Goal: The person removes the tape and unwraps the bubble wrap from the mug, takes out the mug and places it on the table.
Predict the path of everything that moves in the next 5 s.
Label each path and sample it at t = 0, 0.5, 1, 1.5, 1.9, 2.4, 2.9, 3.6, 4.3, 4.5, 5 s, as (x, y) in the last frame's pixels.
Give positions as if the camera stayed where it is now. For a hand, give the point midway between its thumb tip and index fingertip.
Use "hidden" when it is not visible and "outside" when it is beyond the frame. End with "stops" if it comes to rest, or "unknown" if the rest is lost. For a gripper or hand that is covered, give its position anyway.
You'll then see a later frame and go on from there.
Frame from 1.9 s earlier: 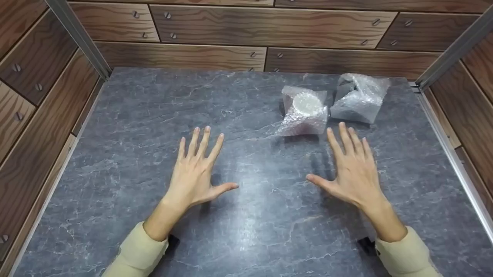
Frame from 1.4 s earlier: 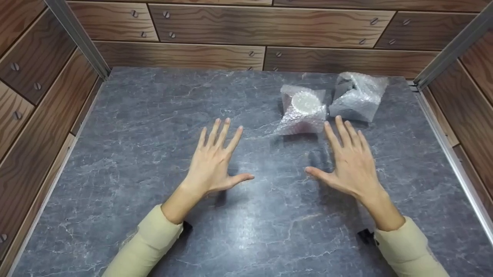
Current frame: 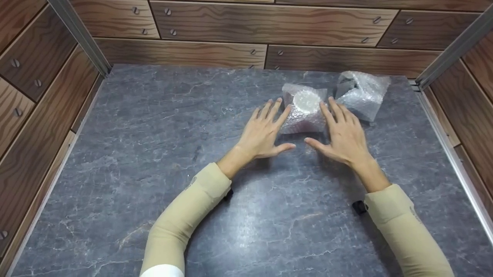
red and white mug: (306, 106) (306, 106) (306, 106) (306, 106) (305, 106) (303, 108) (299, 111) (293, 116) (286, 122) (285, 124) (280, 131)
clear bubble wrap sheet: (303, 109) (303, 109) (304, 108) (305, 108) (305, 108) (302, 110) (298, 114) (292, 119) (286, 125) (284, 128) (280, 134)
left hand: (298, 130) (306, 125) (305, 121) (304, 121) (303, 122) (299, 124) (295, 128) (289, 134) (283, 141) (281, 143) (275, 149)
right hand: (319, 126) (317, 119) (316, 115) (316, 115) (315, 115) (312, 118) (309, 122) (303, 127) (298, 134) (297, 136) (292, 143)

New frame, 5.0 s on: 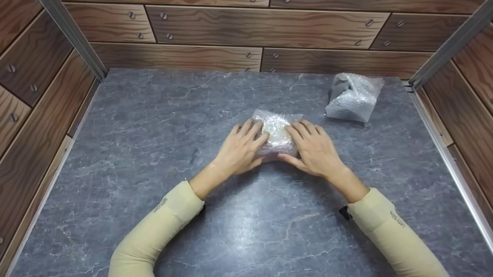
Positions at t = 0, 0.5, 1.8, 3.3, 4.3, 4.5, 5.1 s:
red and white mug: (276, 133) (273, 138) (271, 144) (271, 146) (268, 149) (269, 150) (269, 153)
clear bubble wrap sheet: (276, 135) (272, 141) (270, 145) (270, 147) (268, 151) (268, 151) (268, 157)
left hand: (271, 151) (267, 155) (271, 159) (268, 161) (275, 170) (276, 172) (267, 163)

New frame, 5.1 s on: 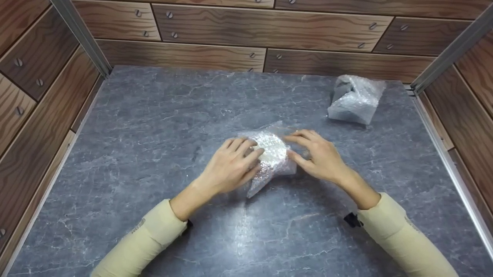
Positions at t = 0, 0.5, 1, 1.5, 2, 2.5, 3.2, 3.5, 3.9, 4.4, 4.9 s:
right hand: (291, 149) (293, 152) (291, 148) (290, 145) (288, 144) (288, 152) (287, 157) (287, 158) stops

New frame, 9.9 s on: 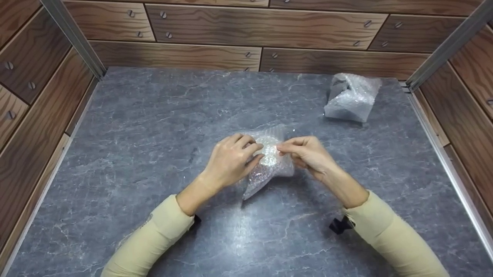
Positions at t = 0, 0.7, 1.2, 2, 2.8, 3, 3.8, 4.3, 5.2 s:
clear bubble wrap sheet: (268, 158) (268, 159) (267, 158) (266, 155) (264, 150) stops
left hand: (269, 155) (265, 147) (264, 136) (265, 120) (257, 106) (253, 105) (247, 106) (251, 127) (263, 155)
right hand: (283, 152) (287, 152) (290, 157) stops

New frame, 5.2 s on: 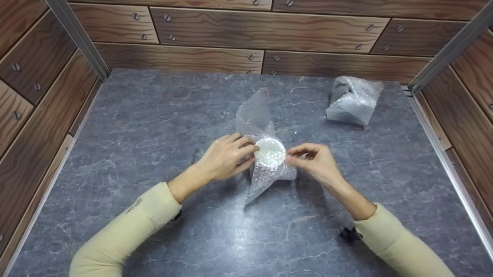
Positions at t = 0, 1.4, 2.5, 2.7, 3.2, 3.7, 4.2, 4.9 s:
clear bubble wrap sheet: (266, 152) (266, 153) (267, 156) (268, 157) (268, 158) (268, 159) (269, 162) (269, 164)
right hand: (293, 160) (297, 163) (305, 177) (307, 179) (306, 182) (301, 190) (297, 200) (292, 206)

